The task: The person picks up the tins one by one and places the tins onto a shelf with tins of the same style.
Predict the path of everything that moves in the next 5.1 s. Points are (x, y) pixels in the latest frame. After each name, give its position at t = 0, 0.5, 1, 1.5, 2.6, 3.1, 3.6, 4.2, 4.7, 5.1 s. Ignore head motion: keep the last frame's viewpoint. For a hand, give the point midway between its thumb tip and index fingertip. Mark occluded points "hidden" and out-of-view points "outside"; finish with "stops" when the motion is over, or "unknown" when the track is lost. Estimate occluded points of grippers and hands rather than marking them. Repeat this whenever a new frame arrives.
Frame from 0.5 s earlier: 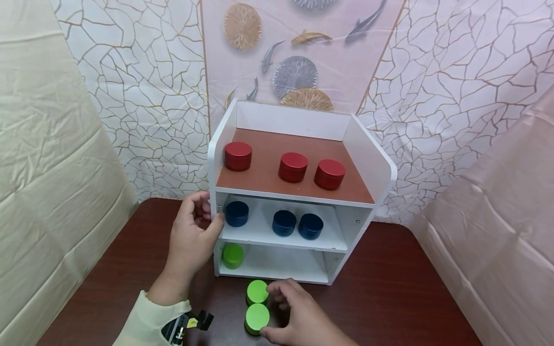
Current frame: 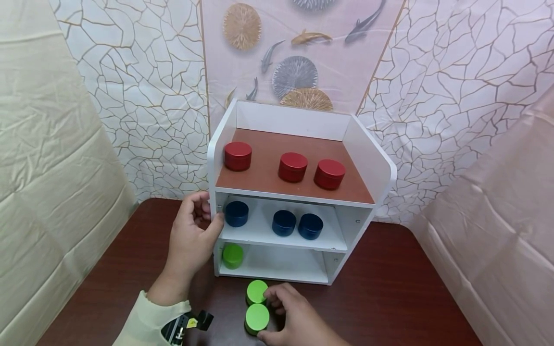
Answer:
green round tin: (257, 319) (257, 319) (257, 319) (257, 320) (258, 323) (258, 327) (260, 324) (265, 311) (274, 287) (278, 276)
right hand: (266, 313) (263, 317) (263, 319) (260, 318) (260, 322) (259, 325) (260, 323) (268, 309) (278, 287) (281, 275)

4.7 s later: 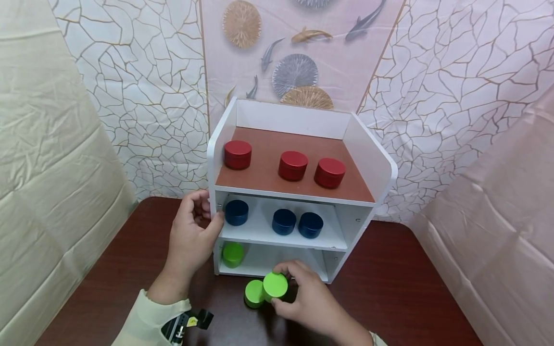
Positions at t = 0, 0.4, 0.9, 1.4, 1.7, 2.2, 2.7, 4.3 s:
green round tin: (274, 286) (278, 275) (276, 269) (274, 262) stops
right hand: (278, 286) (281, 274) (280, 268) (277, 259) (276, 255) (276, 251) (275, 254) (275, 258)

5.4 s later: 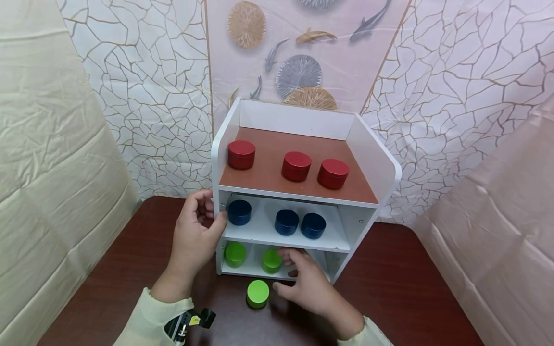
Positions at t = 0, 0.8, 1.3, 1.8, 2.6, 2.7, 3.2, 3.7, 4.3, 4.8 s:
right hand: (281, 268) (271, 281) (269, 285) (265, 290) (263, 296) stops

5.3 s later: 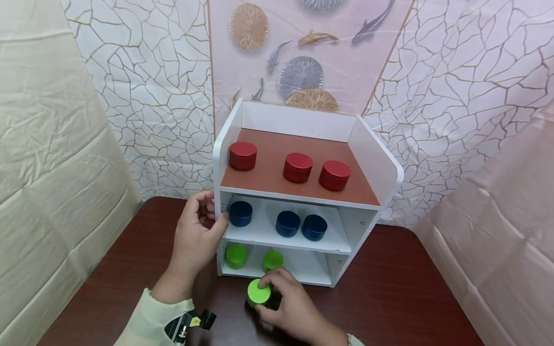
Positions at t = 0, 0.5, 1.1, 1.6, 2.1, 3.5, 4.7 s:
green round tin: (259, 292) (266, 284) (272, 277) (282, 269) (292, 261) (301, 262) hidden
right hand: (263, 295) (271, 288) (277, 280) (287, 272) (297, 265) (305, 265) unknown

